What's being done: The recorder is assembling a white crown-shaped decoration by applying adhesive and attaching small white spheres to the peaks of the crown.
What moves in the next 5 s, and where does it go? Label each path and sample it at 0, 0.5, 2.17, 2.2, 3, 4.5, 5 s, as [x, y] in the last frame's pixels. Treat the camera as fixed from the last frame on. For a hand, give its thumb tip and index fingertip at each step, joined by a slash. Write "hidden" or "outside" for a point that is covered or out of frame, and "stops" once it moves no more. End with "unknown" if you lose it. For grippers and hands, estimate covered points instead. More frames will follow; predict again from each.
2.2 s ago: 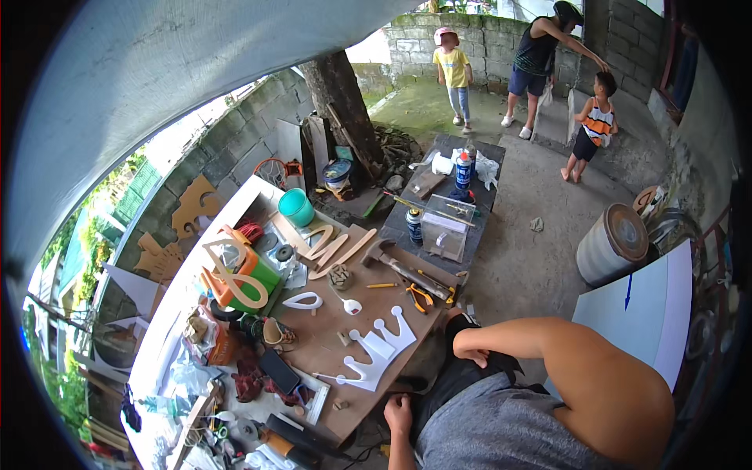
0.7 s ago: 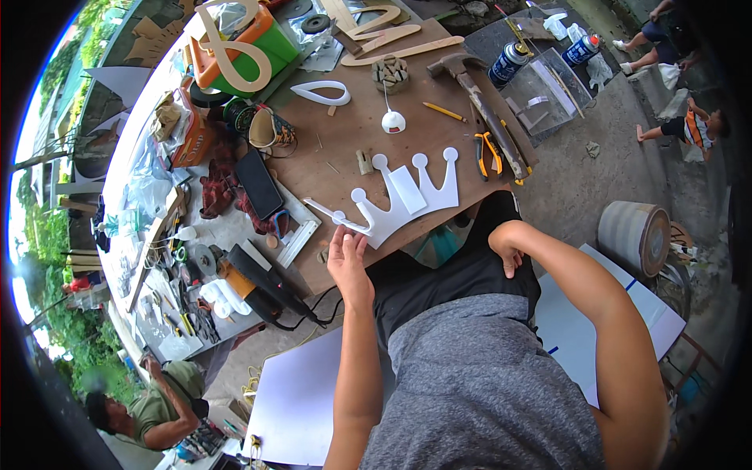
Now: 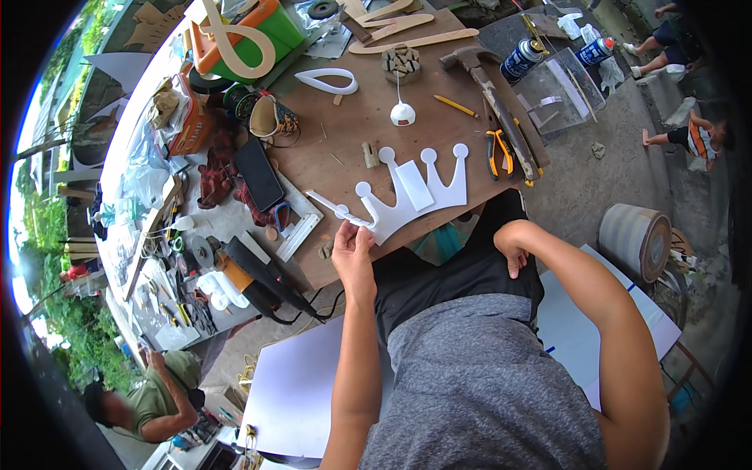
small white foam block: [365, 233] [364, 229] [308, 255] stops
left hand: [363, 227]/[351, 219] [364, 232]/[353, 223] [342, 231]/[334, 217] [343, 229]/[335, 214] [350, 230]/[344, 217] [352, 216]/[353, 212] [351, 222]/[353, 217]
right hand: [514, 281]/[519, 266] [518, 277]/[522, 261] [519, 272]/[523, 256] [519, 272]/[523, 256] [517, 276]/[520, 261] [448, 189]/[453, 179] [415, 129]/[418, 101]

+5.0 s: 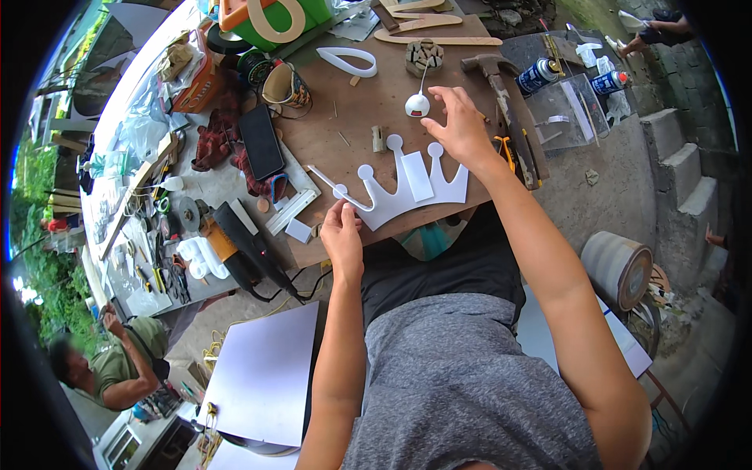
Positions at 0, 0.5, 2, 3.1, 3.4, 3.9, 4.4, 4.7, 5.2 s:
white glue bottle with long nozzle: [417, 106] [416, 108] [407, 262] [402, 264] [405, 267] [395, 261] [421, 272] [449, 176] [426, 113]
right hand: [426, 122]/[433, 95] [412, 115]/[418, 98] [405, 266]/[405, 248] [398, 265]/[401, 257] [400, 268]/[403, 261] [391, 262]/[395, 258] [418, 274]/[416, 259] [445, 183]/[452, 157] [423, 120]/[428, 98]

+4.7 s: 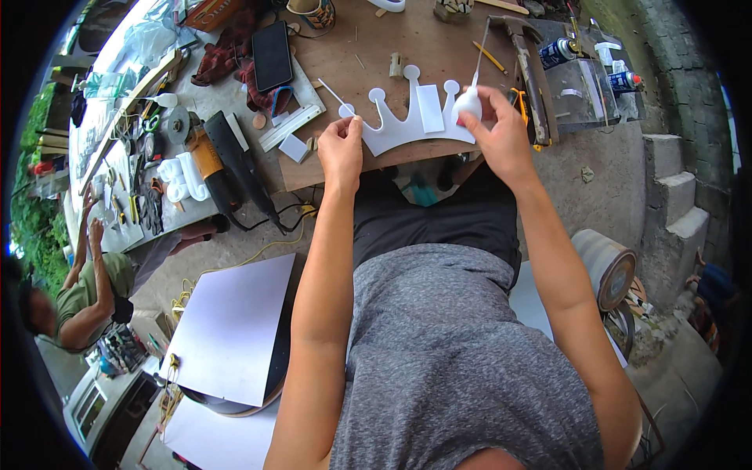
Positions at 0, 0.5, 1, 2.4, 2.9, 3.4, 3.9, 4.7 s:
white glue bottle with long nozzle: [468, 107] [450, 50] [445, 55] stops
thin metal tool with wooden handle: [600, 98] [600, 98] [600, 98] [600, 98] [600, 98] [600, 98] [599, 105] [597, 114]
left hand: [358, 118]/[353, 122] [355, 124]/[352, 127] [355, 131]/[351, 134] [359, 133]/[356, 134] [360, 134]/[358, 137] [361, 135]/[357, 139] [351, 141]/[352, 145] [357, 133]/[356, 138]
right hand: [461, 116]/[471, 94] [444, 58]/[453, 39] [450, 72]/[461, 45] [539, 112]/[533, 97] [524, 117]/[519, 101] [526, 116]/[520, 101] [582, 79]/[581, 73] [588, 92]/[594, 91]

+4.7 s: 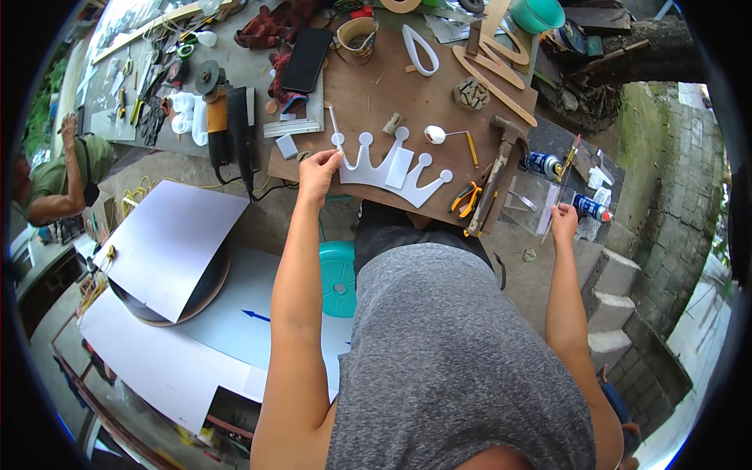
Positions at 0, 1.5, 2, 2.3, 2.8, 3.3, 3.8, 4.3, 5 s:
thin metal tool with wooden handle: [550, 224] [552, 196] stops
right hand: [553, 205]/[561, 206] [351, 151]/[354, 149] stops

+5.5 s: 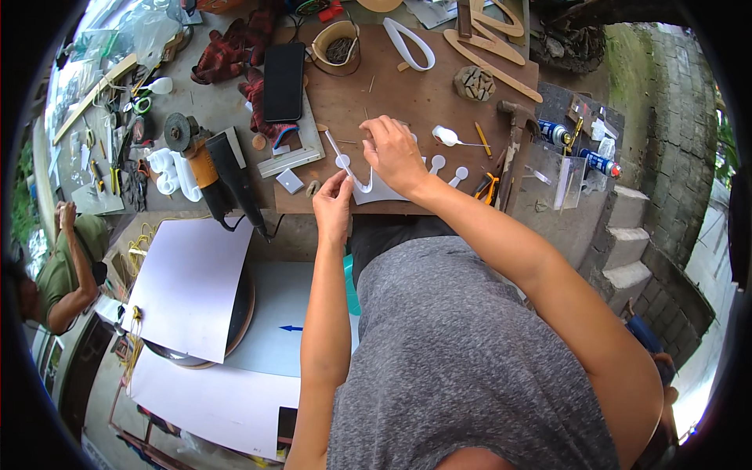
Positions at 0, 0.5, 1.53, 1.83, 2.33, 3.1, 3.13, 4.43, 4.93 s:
thin metal tool with wooden handle: [571, 190] [571, 190] [571, 193] [564, 193] [612, 191] [395, 215] [391, 212] [386, 217] [380, 214]
left hand: [351, 178]/[348, 171] [344, 177]/[345, 170] [333, 170]/[334, 173] [340, 169]/[340, 171] [348, 170]/[347, 171] [354, 191]/[353, 185] [354, 192]/[352, 185] [333, 160]/[324, 158] [333, 162]/[325, 160]
right hand: [367, 145]/[366, 133] [401, 184]/[398, 173] [563, 179]/[571, 177] [560, 175]/[566, 173] [623, 165]/[622, 152] [389, 247]/[386, 212] [385, 246]/[383, 211] [356, 235]/[361, 209] [353, 232]/[357, 208]

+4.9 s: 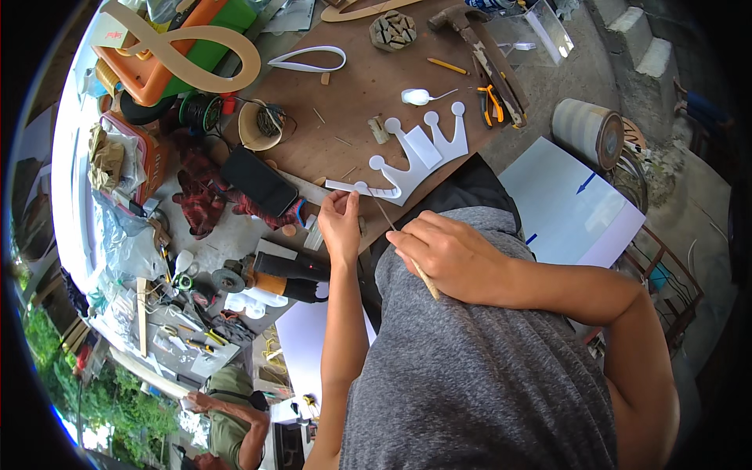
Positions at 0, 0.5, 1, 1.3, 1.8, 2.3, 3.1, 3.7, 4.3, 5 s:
thin metal tool with wooden handle: [412, 258] [407, 262] [395, 263] [391, 263] [392, 265] [394, 269] [396, 262] stops
right hand: [411, 256]/[398, 236] [403, 260]/[395, 238] [399, 262]/[396, 251] [393, 263]/[387, 240] [399, 265]/[396, 255] [396, 268]/[386, 246] stops

